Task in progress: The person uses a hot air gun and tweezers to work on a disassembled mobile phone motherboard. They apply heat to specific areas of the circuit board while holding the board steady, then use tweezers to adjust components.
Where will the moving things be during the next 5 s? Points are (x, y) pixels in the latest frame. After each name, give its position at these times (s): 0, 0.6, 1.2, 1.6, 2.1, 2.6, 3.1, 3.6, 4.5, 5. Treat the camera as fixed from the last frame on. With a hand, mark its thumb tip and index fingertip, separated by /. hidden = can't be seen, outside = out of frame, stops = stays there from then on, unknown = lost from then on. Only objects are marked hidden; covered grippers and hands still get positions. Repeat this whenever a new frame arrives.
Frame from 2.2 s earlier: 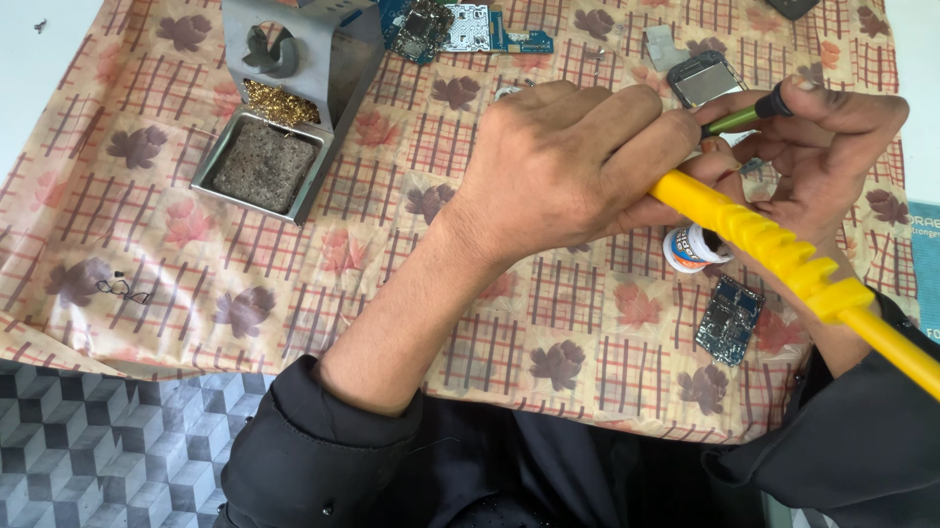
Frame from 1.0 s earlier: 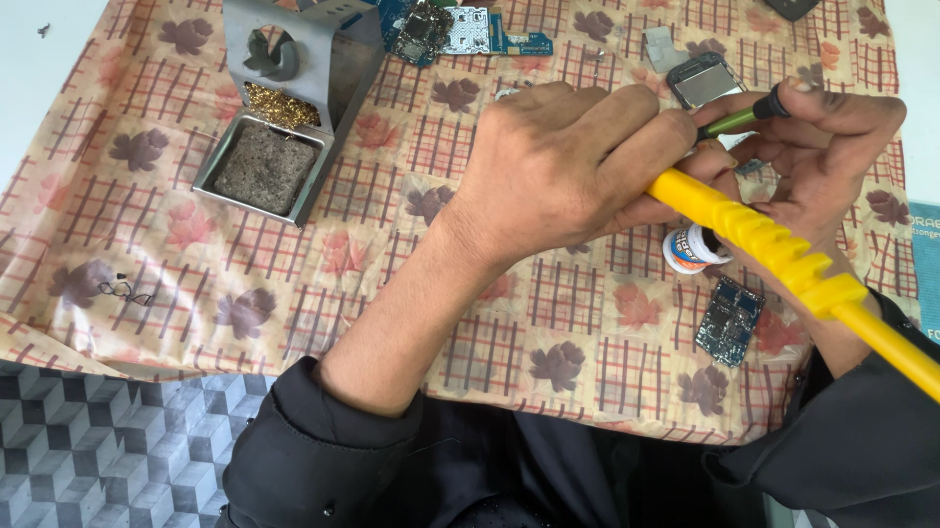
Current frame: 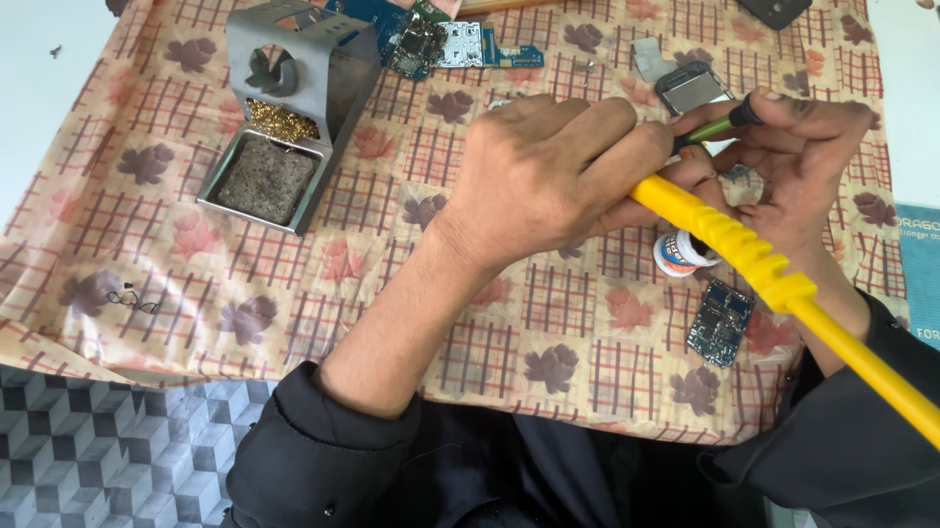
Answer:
yellow soldering iron: (676, 207) (667, 193) (634, 160) (615, 150) (646, 161) (643, 186) (653, 187) (670, 203) (864, 178) (874, 203)
green and black screwdriver: (693, 136) (692, 145) (697, 151) (704, 148) (707, 135) (737, 118) (711, 135) (709, 153) stops
left hand: (683, 210)/(640, 149) (665, 194)/(653, 140) (678, 183)/(640, 125) (674, 153)/(635, 124) (685, 193)/(664, 137) (696, 210)/(655, 160) (708, 205)/(663, 160) (697, 221)/(681, 160) (613, 95)/(597, 78) (525, 56)/(501, 61)
right hand: (686, 177)/(775, 118) (691, 178)/(774, 122) (694, 177)/(770, 133) (707, 159)/(783, 120) (706, 152)/(788, 114) (748, 120)/(837, 91) (714, 138)/(742, 133) (718, 197)/(779, 114) (770, 182)/(801, 138) (799, 185)/(795, 163)

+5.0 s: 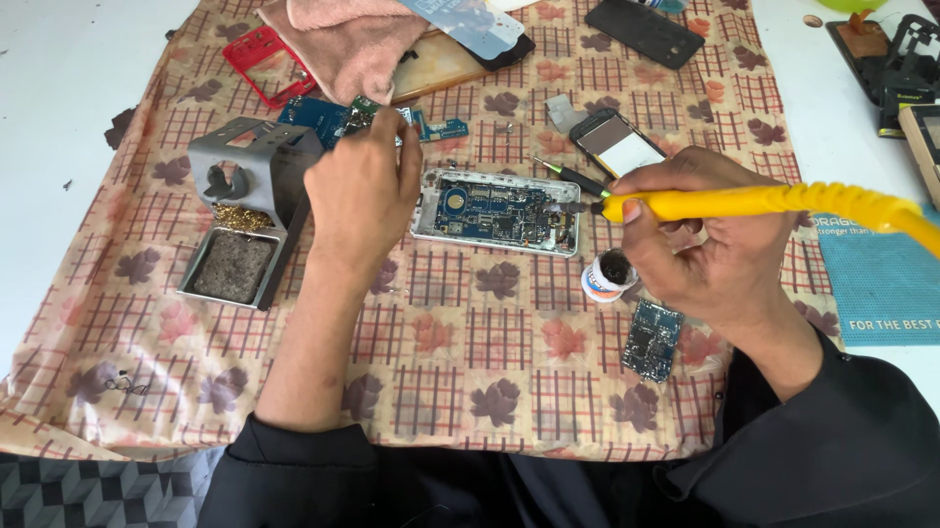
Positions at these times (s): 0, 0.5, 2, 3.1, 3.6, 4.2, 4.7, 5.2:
yellow soldering iron: (687, 204) (686, 203) (665, 205) (659, 208) (652, 212) (647, 215) stops
left hand: (413, 128)/(397, 135) (426, 160)/(411, 169) (431, 164)/(414, 169) stops
right hand: (624, 199)/(624, 180) (644, 178)/(660, 193) (614, 185)/(633, 195) (610, 190)/(628, 194) (602, 195)/(619, 194) (595, 204)/(614, 196) stops

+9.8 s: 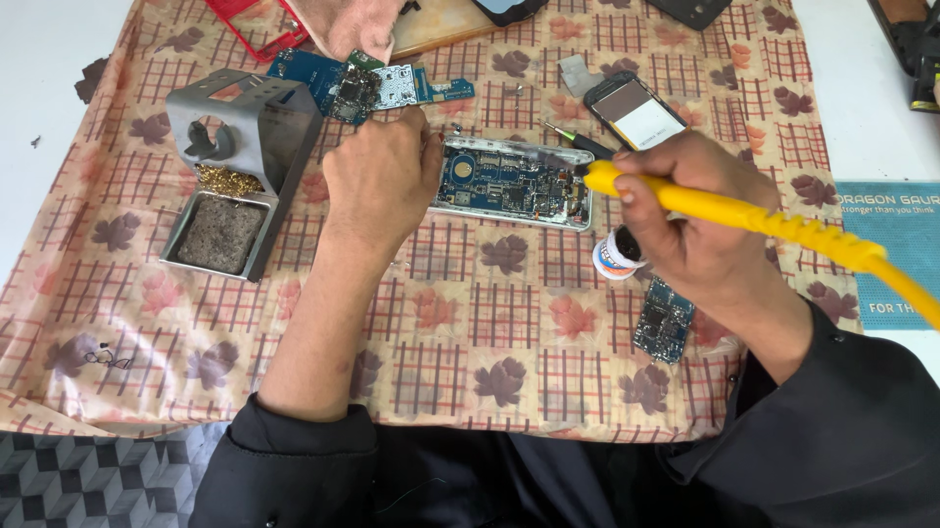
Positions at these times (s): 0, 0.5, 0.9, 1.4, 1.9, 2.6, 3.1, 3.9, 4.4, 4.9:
yellow soldering iron: (673, 197) (836, 144) (850, 131) (867, 127) (886, 119) (792, 140) (786, 111) (743, 46) (712, 71) (704, 81)
green and black screwdriver: (598, 150) (598, 150) (598, 150) (565, 142) (571, 1) (482, 52) (461, 99) (453, 133) (467, 145) (480, 142)
left hand: (436, 136)/(414, 140) (483, 120)/(472, 134) (597, 135)/(625, 121) (620, 183)/(627, 183) (529, 22)/outside (469, 101)/(457, 51) (469, 134)/(463, 75) (471, 155)/(458, 106) (478, 160)/(467, 118) (493, 164)/(478, 117)
right hand: (623, 180)/(637, 166) (779, 140)/(804, 122) (807, 126)/(832, 100) (825, 115)/(859, 99) (843, 84)/(873, 102) (754, 111)/(787, 117) (755, 76)/(790, 96) outside/(711, 60) (668, 10)/(692, 98) (660, 23)/(674, 105)

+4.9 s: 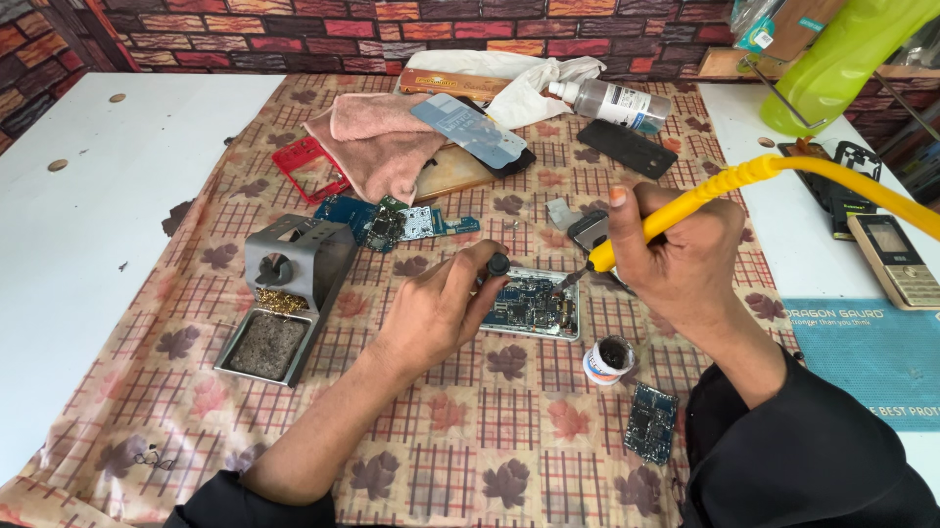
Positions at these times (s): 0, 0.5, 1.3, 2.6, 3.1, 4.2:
yellow soldering iron: (649, 226) (648, 226) (642, 242) (623, 237) stops
left hand: (499, 281)/(488, 247) (502, 282)/(492, 251) (503, 283)/(490, 248) (508, 291)/(493, 253) (514, 287)/(502, 251) (516, 290)/(506, 253)
right hand: (613, 191)/(632, 240) (615, 190)/(632, 236) (604, 207)/(624, 263) (582, 207)/(617, 258) (591, 207)/(622, 257) (587, 208)/(603, 258)

